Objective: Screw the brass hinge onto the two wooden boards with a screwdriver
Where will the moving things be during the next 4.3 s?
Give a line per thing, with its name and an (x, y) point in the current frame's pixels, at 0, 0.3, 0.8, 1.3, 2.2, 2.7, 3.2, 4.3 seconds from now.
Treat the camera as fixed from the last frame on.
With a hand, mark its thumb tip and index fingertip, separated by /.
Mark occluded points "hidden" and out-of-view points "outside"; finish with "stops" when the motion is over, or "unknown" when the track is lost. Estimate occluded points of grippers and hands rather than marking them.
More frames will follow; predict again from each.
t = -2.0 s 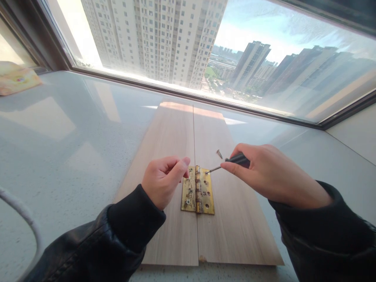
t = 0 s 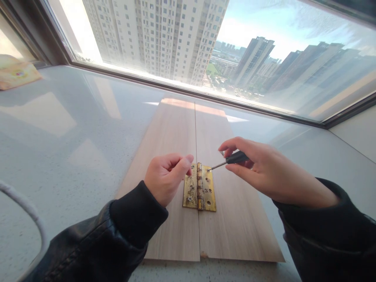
small black-handled screwdriver: (231, 160) (229, 160) (232, 160) (231, 160) (226, 159) (240, 161) (233, 163) (235, 160)
right hand: (228, 164)/(221, 152) (225, 163)/(221, 157) (230, 164)/(221, 153) (226, 158)/(223, 158) (225, 153)/(229, 160) (235, 163)/(233, 161) (234, 166)/(227, 162) (231, 165)/(230, 162)

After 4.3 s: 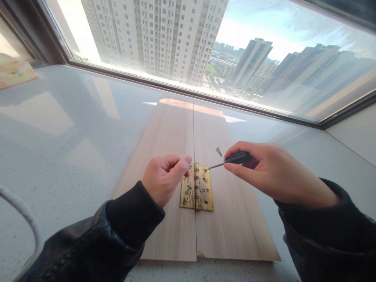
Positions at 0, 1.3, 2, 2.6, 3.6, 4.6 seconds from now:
right hand: (227, 165)/(226, 162) (229, 158)/(230, 159) (231, 166)/(226, 163) (228, 164)/(223, 160) (221, 158)/(225, 160) (222, 163)/(218, 155)

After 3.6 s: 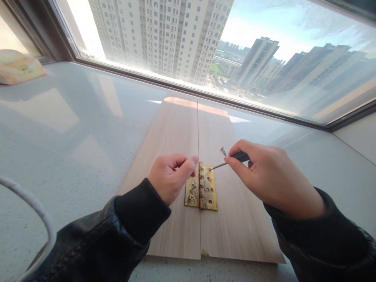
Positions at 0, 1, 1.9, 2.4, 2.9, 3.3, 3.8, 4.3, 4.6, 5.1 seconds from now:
right hand: (228, 158)/(231, 160) (228, 163)/(224, 154) (231, 162)/(231, 153) (225, 159)/(228, 161) (230, 163)/(230, 160) (227, 158)/(233, 160) (224, 157)/(230, 161) (231, 163)/(228, 156) (228, 163)/(229, 160) (225, 161)/(230, 160)

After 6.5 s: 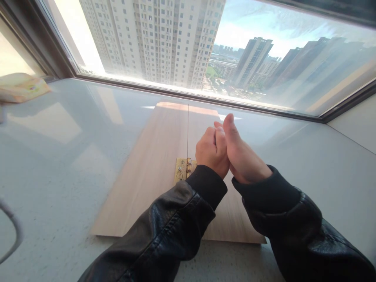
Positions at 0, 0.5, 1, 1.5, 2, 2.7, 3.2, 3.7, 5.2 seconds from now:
left hand: (221, 129)/(221, 144) (228, 131)/(217, 145) (232, 126)/(215, 144) (222, 137)/(230, 144) (228, 133)/(231, 135) (230, 133)/(221, 156) (268, 167)/(230, 167) (234, 134)/(221, 154) (228, 130)/(216, 142)
right hand: (235, 113)/(208, 120) (289, 120)/(255, 121) (258, 159)/(252, 159) (254, 162)/(246, 163) (250, 162)/(244, 165) (244, 165)/(241, 168) (245, 165)/(240, 170) (243, 165)/(239, 169) (241, 167)/(237, 171)

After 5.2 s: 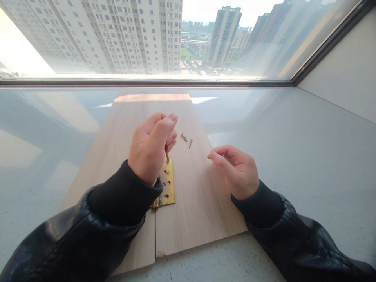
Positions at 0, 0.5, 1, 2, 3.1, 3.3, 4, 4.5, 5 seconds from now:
small black-handled screwdriver: (166, 150) (171, 139) (173, 141) (169, 135) (172, 150) (169, 143) (171, 147) stops
metal screw: (168, 161) hidden hidden hidden (176, 162) (175, 163) (175, 162) (175, 161) (178, 161)
left hand: (177, 115)/(164, 135) (182, 129)/(183, 138) (196, 128)/(183, 156) (181, 126)/(182, 137) (177, 124)/(176, 139) (181, 112)/(175, 130) unknown

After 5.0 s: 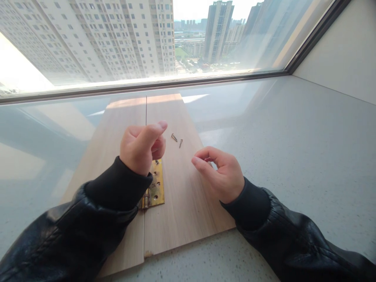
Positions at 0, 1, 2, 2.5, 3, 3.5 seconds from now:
left hand: (171, 122)/(150, 153) (143, 128)/(151, 135) unknown

